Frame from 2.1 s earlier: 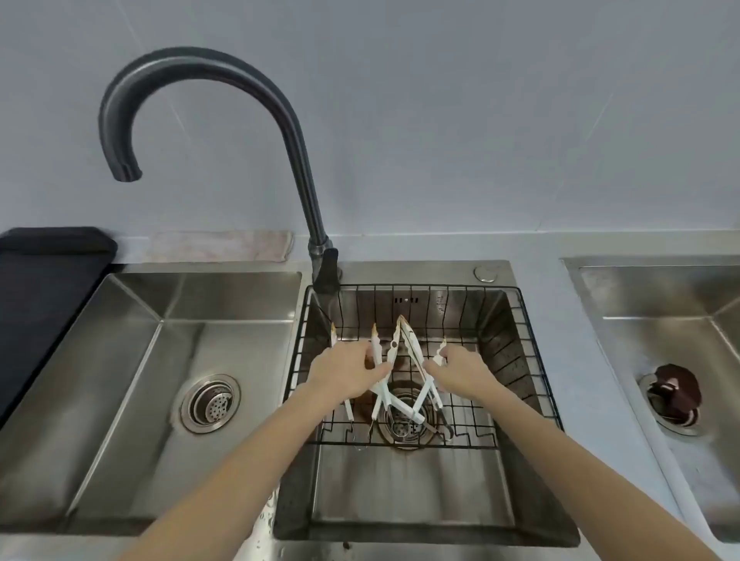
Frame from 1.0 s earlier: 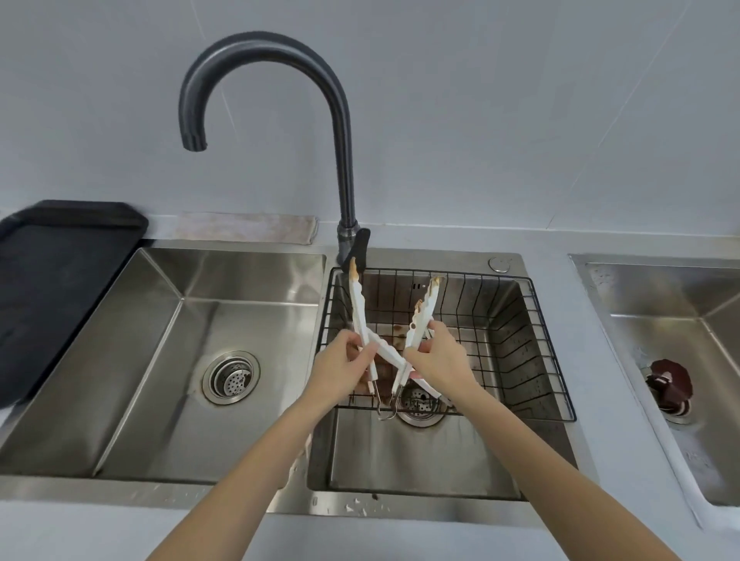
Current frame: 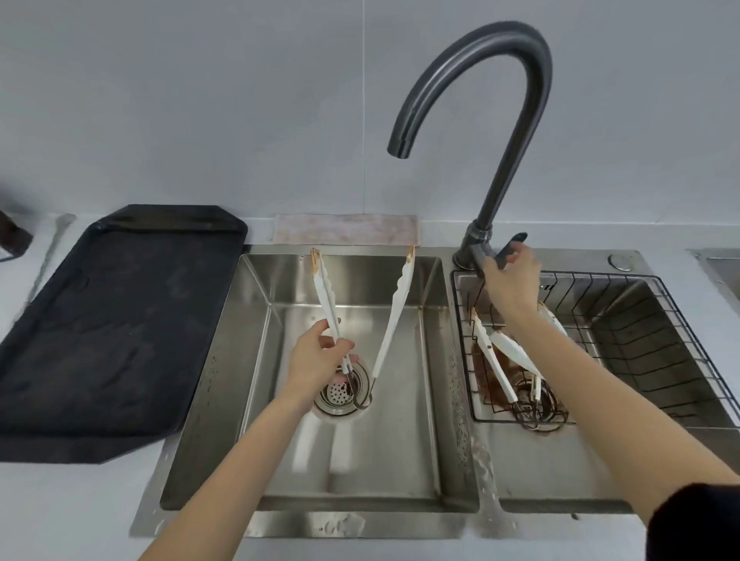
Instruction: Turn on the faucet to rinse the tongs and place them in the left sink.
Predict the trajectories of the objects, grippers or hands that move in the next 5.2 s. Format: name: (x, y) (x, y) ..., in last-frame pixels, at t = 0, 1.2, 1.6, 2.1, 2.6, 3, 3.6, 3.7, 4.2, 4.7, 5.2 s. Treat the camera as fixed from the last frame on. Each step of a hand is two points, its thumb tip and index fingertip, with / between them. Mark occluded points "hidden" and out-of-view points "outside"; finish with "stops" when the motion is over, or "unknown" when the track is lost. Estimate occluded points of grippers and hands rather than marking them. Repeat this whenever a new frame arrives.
white tongs: (363, 324) (365, 323) (359, 336) (333, 322) (332, 333) (335, 340) (366, 330) (376, 326) (394, 320) (389, 331) (395, 321)
left hand: (347, 339)/(346, 321) (345, 338)/(352, 330) (340, 351)/(348, 342) (324, 337)/(315, 322) (319, 342)/(311, 327) (317, 350)/(321, 338) (357, 349)/(371, 347) (368, 345)/(382, 345) (381, 330)/(393, 336) (385, 300)/(388, 297) (389, 261)/(393, 266)
right hand: (487, 255)/(509, 246) (505, 256)/(521, 252) (398, 296)/(385, 297) (365, 302)/(345, 299) (364, 292)/(353, 302) (360, 258)/(355, 282) (381, 305)/(364, 312) (389, 302)/(373, 308) (404, 305)/(399, 306) (396, 349)/(390, 353) (394, 342)/(388, 342)

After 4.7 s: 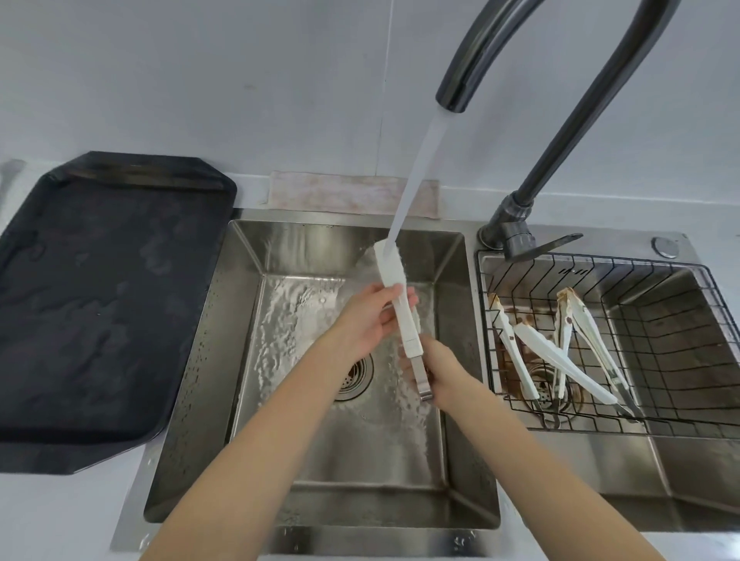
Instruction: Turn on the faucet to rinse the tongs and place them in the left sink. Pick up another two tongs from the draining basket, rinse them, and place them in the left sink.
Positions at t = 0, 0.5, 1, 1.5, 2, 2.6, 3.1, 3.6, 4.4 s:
white tongs: (405, 322) (413, 311) (396, 311) (377, 321) (381, 354) (375, 375) (375, 383) stops
left hand: (404, 287)/(407, 284) (411, 240)/(413, 245) (329, 255)/(357, 271) (347, 311)/(350, 302) (358, 349)/(348, 326) (355, 372)/(358, 357) (363, 353)/(362, 330) (454, 348)/(443, 300) (600, 375)/(572, 336)
right hand: (410, 340)/(405, 347) (410, 333)/(404, 334) (421, 303)/(411, 298) (398, 307)/(392, 301) (403, 353)/(398, 357) (399, 379)/(393, 384) (404, 359)/(411, 332) (495, 352)/(503, 303) (613, 361)/(601, 342)

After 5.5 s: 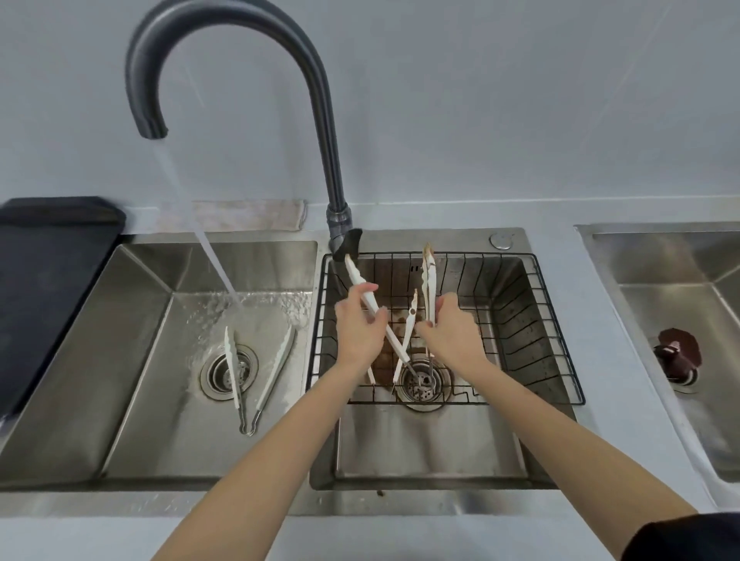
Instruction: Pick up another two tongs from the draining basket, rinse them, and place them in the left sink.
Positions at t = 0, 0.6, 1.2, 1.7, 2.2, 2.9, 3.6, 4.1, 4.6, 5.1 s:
white tongs: (405, 317) (284, 336) (197, 308) (196, 294) (184, 307) (190, 325) (216, 311) (237, 296) (237, 297) (235, 316)
left hand: (379, 308)/(377, 288) (236, 324)/(223, 306) (162, 291)/(161, 277) (168, 275)/(165, 260) (149, 293)/(152, 283) (168, 323)/(177, 325) (205, 314)/(219, 312) (232, 310)/(240, 297) (216, 277)/(215, 277) (224, 275)/(229, 272)
right hand: (421, 321)/(431, 307) (302, 301)/(301, 306) (231, 292)/(211, 293) (227, 287)/(212, 286) (218, 286)/(208, 283) (220, 250)/(206, 267) (216, 268)/(205, 272) (223, 275)/(242, 254) (263, 285)/(266, 278) (258, 318)/(239, 322)

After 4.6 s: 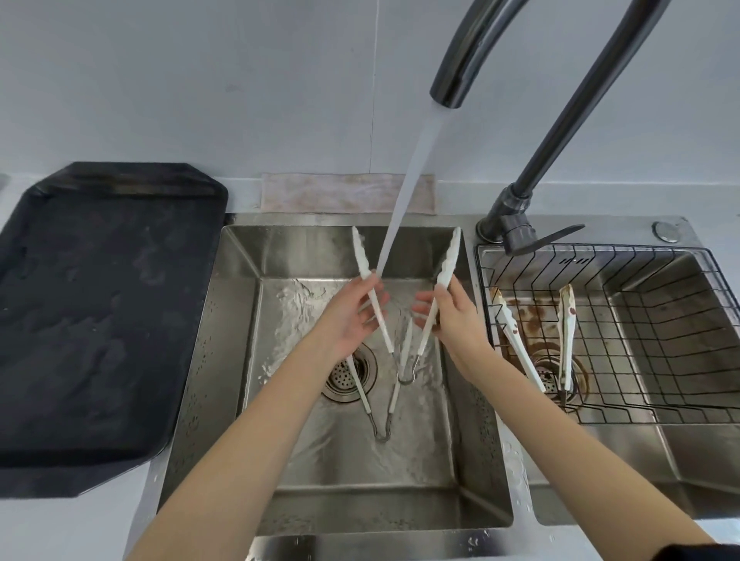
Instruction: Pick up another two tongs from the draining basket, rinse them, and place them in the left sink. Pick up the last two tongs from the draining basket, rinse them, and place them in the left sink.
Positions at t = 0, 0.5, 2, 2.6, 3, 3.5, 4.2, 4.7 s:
white tongs: (405, 300) (404, 321) (389, 395) (376, 403) (379, 414) stops
left hand: (379, 275)/(381, 276) (394, 274)/(394, 270) (357, 377)/(344, 358) (346, 382)/(331, 366) (357, 359)/(345, 330) (460, 340)/(449, 294) (558, 351)/(539, 324) (542, 355)/(524, 346)
right hand: (436, 286)/(427, 274) (416, 320)/(404, 328) (423, 380)/(417, 383) (406, 385)/(410, 377) (400, 367)/(411, 338) (502, 350)/(505, 305) (581, 356)/(577, 333) (568, 348)/(571, 338)

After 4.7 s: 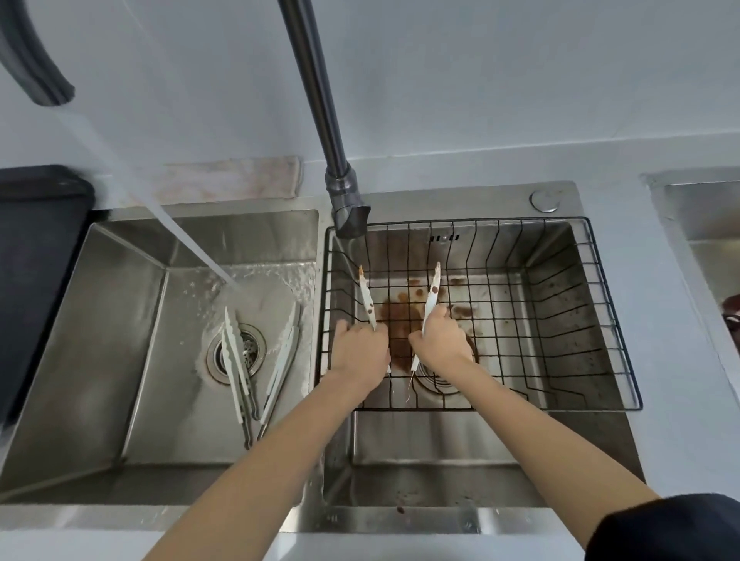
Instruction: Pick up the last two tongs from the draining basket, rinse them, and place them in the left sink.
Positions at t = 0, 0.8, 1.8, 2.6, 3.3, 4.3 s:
white tongs: (400, 330) (371, 321) (191, 329) (206, 329) (185, 314) (218, 300)
left hand: (382, 339)/(376, 330) (350, 337)/(329, 291) (163, 334)/(166, 327) (192, 337)/(196, 343) (154, 321)/(154, 303) (215, 307)/(228, 308)
right hand: (421, 331)/(434, 320) (386, 334)/(404, 318) (207, 292)/(195, 299) (211, 272)/(204, 281) (218, 268)/(206, 272) (211, 258)/(202, 261)

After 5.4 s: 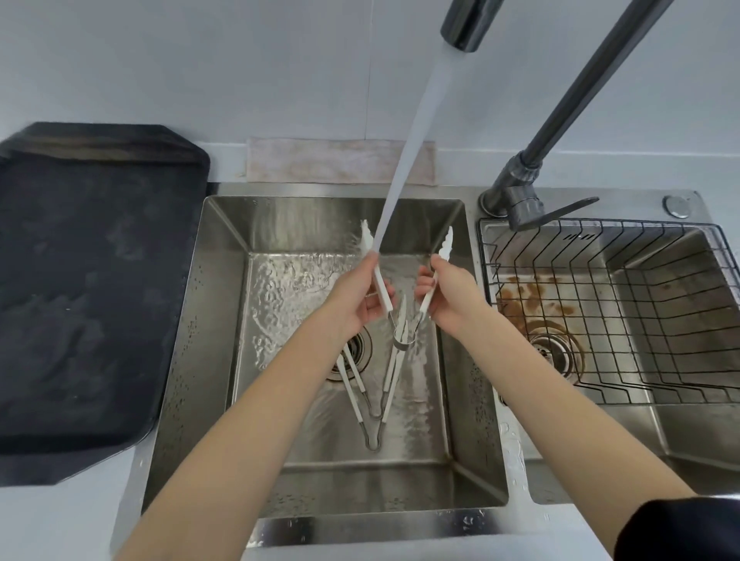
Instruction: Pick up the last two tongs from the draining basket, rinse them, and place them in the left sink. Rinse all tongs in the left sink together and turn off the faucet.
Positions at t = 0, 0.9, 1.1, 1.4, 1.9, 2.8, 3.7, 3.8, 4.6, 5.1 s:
white tongs: (375, 363) (375, 363) (375, 363) (375, 363) (375, 363) (375, 363) (365, 343) (360, 329) (365, 274) (371, 314)
white tongs: (372, 396) (372, 396) (372, 396) (372, 396) (372, 396) (372, 396) (368, 362) (365, 344) (370, 294) (374, 336)
white tongs: (405, 283) (411, 295) (411, 293) (404, 295) (387, 359) (372, 402) (369, 383) (369, 360) (379, 318) (380, 350)
left hand: (379, 251)/(385, 273) (401, 220)/(402, 220) (387, 207)/(403, 235) (366, 217)/(376, 234) (369, 338)/(358, 302) (344, 380)/(328, 365) (363, 351)/(339, 349) (354, 340)/(353, 340) (364, 286)/(368, 276) (352, 299)/(356, 283)
right hand: (428, 257)/(423, 259) (414, 282)/(398, 299) (420, 276)/(404, 284) (425, 267)/(415, 262) (408, 336)/(403, 331) (395, 374)/(404, 371) (376, 348)/(400, 334) (373, 332)/(388, 319) (374, 236)/(377, 245) (388, 285)/(385, 283)

